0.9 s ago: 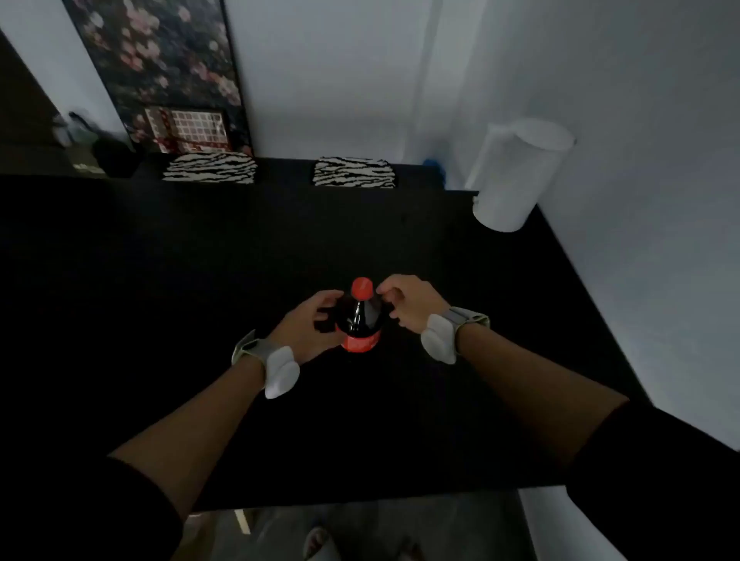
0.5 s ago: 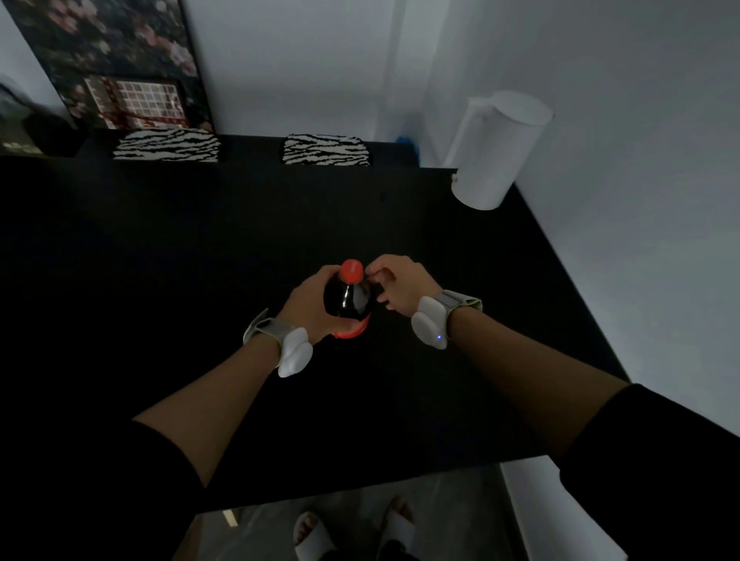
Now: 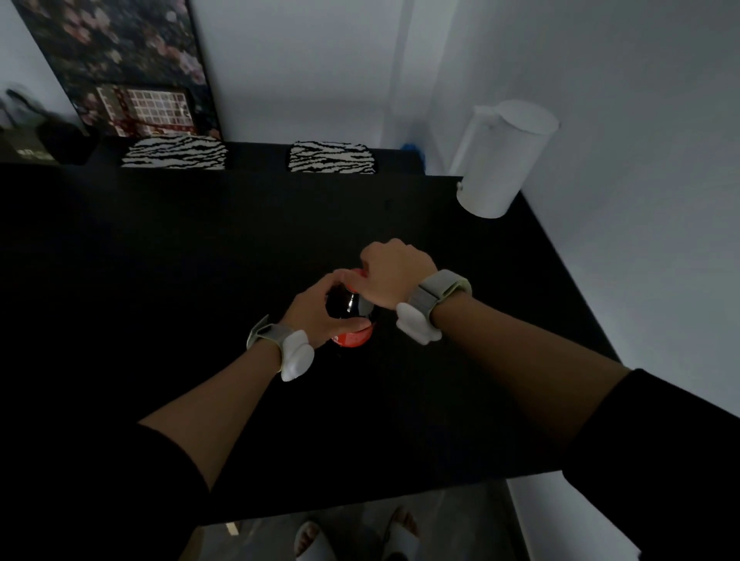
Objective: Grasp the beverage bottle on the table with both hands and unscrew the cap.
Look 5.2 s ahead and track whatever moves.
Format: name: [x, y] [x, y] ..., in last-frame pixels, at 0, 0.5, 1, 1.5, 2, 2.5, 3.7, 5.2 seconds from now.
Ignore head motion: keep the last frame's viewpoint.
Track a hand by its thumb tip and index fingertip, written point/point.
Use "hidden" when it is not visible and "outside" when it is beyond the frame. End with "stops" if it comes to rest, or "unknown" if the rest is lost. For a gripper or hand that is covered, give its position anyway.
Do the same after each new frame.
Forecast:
cola bottle with red label: [351, 312] [351, 309] [352, 308] [351, 308] [349, 296] [348, 309] stops
red bottle cap: [357, 276] [355, 275] [356, 273] [356, 274] [352, 260] [352, 273] stops
right hand: [336, 270]/[369, 281] [333, 271]/[361, 285] [336, 272]/[366, 282] [336, 272]/[360, 278] [329, 260]/[360, 268] [331, 270]/[360, 277] [345, 283]/[359, 273] [328, 278]/[352, 260]

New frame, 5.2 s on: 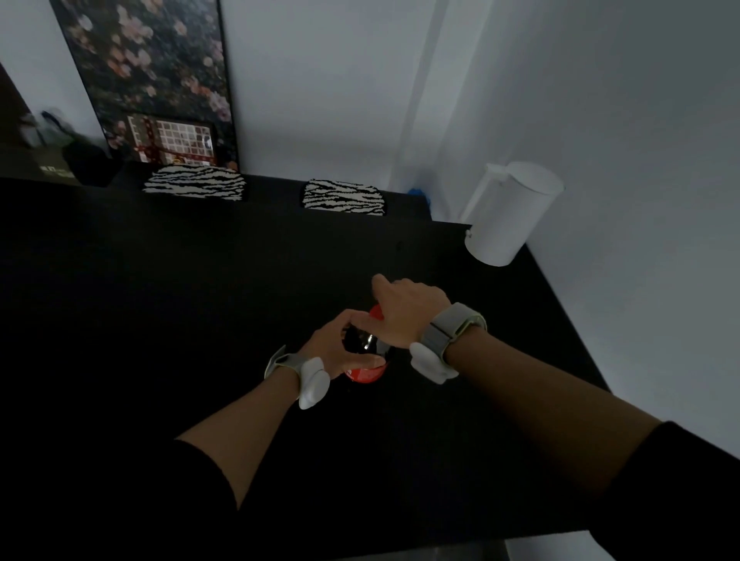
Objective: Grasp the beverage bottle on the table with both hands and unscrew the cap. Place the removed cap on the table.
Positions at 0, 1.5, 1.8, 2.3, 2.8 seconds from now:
red bottle cap: [377, 312] [422, 354] [414, 372] [406, 385] [407, 383]
right hand: [353, 317]/[375, 301] [416, 361]/[411, 350] [408, 378]/[402, 372] [401, 394]/[400, 381] [419, 362]/[422, 354]

